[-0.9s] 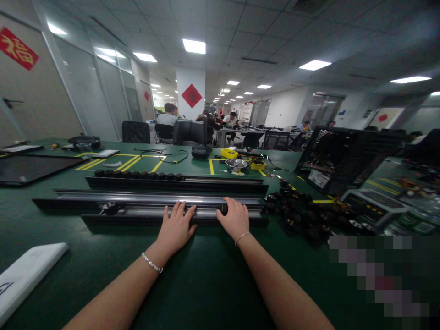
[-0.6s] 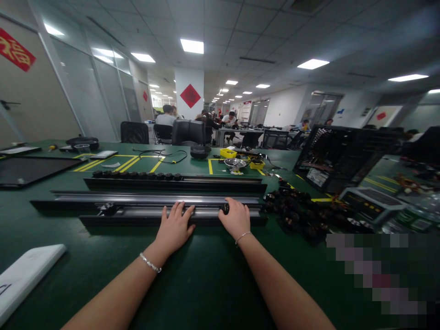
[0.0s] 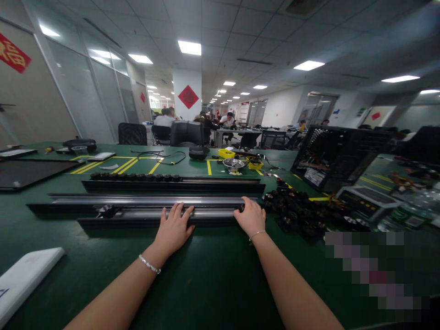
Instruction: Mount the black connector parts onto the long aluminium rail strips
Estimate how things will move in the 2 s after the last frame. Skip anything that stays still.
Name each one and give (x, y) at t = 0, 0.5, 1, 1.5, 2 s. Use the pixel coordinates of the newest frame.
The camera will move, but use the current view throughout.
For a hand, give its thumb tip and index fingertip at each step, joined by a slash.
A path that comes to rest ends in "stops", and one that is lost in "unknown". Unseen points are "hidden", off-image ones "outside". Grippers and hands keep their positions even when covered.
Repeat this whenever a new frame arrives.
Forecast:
black connector part: (242, 207) (250, 206) (263, 202) (267, 203) hidden
right hand: (239, 210)/(242, 199) (247, 210)/(251, 197) (259, 209)/(264, 197) (270, 210)/(270, 199) (255, 204)/(255, 194)

